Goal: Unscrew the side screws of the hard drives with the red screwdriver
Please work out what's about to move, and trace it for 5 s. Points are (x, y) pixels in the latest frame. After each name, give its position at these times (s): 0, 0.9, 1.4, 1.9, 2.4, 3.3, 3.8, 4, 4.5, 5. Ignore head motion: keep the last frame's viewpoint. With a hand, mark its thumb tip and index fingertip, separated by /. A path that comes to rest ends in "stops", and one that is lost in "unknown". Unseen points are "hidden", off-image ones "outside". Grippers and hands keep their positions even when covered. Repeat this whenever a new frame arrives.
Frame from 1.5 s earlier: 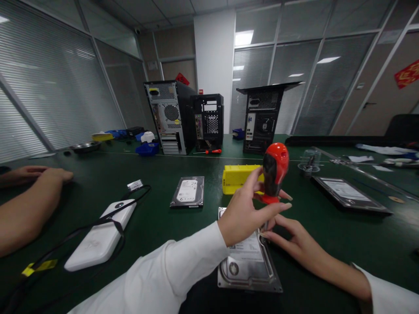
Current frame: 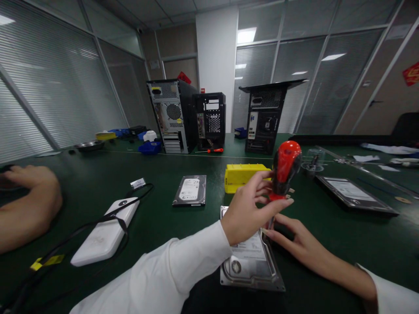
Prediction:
red and black screwdriver: (282, 180) (282, 183) (278, 179) (275, 180) (291, 185) (278, 182) (287, 186) (291, 188) (283, 184) (283, 182)
left hand: (295, 204)/(284, 176) (304, 215)/(292, 186) (294, 206)/(279, 170) (296, 205)/(286, 179) (304, 214)/(286, 174) (301, 212)/(292, 187) (304, 217)/(307, 194) (307, 219)/(307, 193) (303, 214)/(293, 189) (299, 210)/(281, 175)

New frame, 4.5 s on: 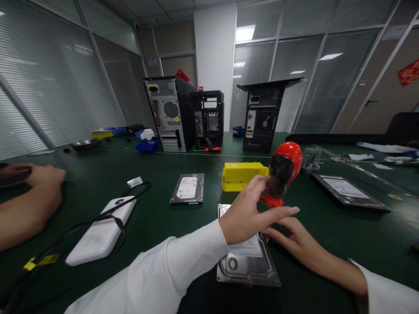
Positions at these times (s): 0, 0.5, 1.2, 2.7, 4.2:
left hand: (298, 211)/(289, 186) (294, 207)/(277, 173) (299, 211)/(288, 183) (292, 209)/(278, 171) (288, 201)/(284, 191)

